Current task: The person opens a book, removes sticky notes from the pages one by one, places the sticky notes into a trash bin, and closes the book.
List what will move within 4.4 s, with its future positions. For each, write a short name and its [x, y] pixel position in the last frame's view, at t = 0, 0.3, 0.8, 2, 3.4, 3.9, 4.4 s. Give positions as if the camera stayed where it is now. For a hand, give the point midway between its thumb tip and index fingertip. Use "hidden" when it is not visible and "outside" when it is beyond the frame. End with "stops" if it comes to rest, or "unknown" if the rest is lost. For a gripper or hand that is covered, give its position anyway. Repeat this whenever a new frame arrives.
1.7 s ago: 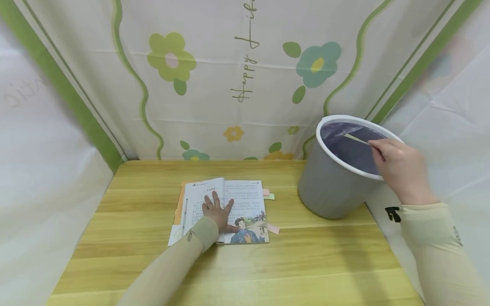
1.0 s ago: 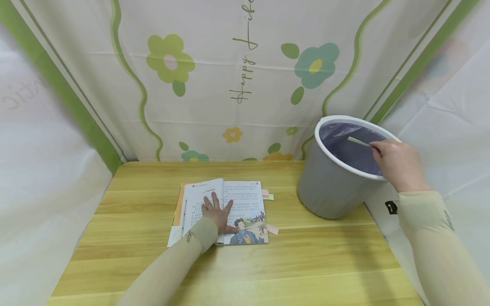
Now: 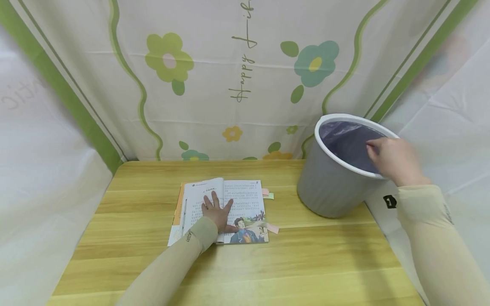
right hand: [371, 145] [369, 137] [322, 172] [280, 211] [270, 210] [264, 212] [263, 211]

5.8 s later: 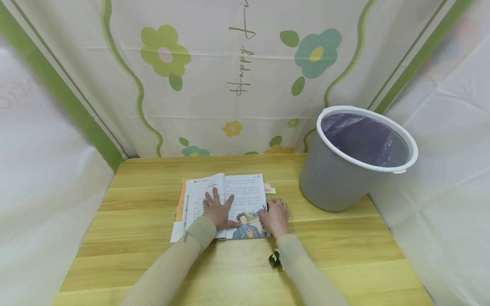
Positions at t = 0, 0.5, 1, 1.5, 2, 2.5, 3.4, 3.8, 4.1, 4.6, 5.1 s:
right hand: [263, 205] [258, 202] [244, 208] [235, 214] [225, 219] [215, 224] [208, 233] [207, 234] [211, 235] [216, 238] [232, 226]

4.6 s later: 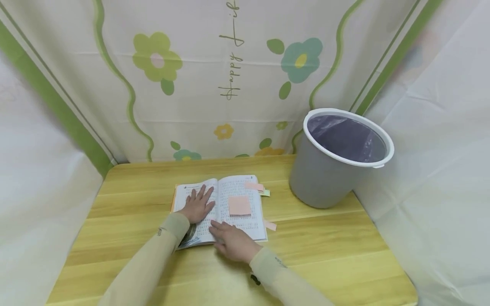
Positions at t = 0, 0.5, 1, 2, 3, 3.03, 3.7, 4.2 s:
large square pink sticky note: [240, 206] [240, 206] [240, 206] [240, 206] [248, 196] [248, 195] [246, 191] [248, 190]
left hand: [211, 196] [221, 202] [232, 204] unknown
right hand: [210, 238] [226, 225] [246, 234] [247, 215] [243, 215] stops

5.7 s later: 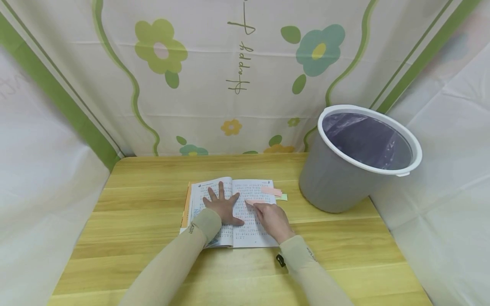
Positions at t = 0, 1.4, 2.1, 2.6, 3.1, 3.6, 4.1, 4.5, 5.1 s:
large square pink sticky note: [255, 202] [257, 197] [262, 194] [269, 181] [294, 160] [340, 135] [362, 132] [362, 138] [359, 139]
right hand: [252, 208] [260, 202] [267, 198] [279, 188] [307, 167] [357, 139] [379, 137] [378, 141] [372, 142]

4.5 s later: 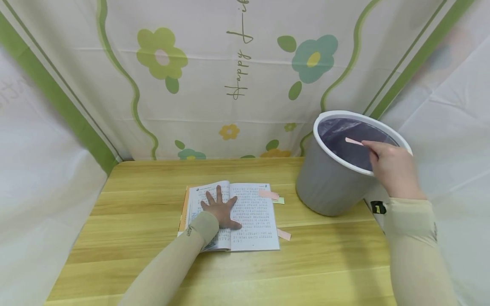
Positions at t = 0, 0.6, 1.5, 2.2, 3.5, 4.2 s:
large square pink sticky note: [355, 142] [353, 143] [358, 165] stops
right hand: [371, 145] [365, 146] [367, 142] [320, 168] [277, 207] [274, 204]

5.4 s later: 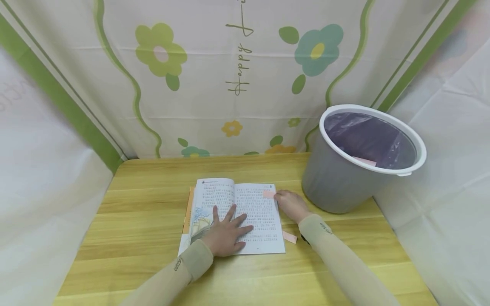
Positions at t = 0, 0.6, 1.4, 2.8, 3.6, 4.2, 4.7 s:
narrow pink sticky note: [270, 195] [270, 195] [270, 195] [271, 193] [273, 186] [276, 174] [283, 160]
right hand: [278, 200] [278, 201] [279, 199] [276, 195] [284, 190] [288, 175] [300, 160]

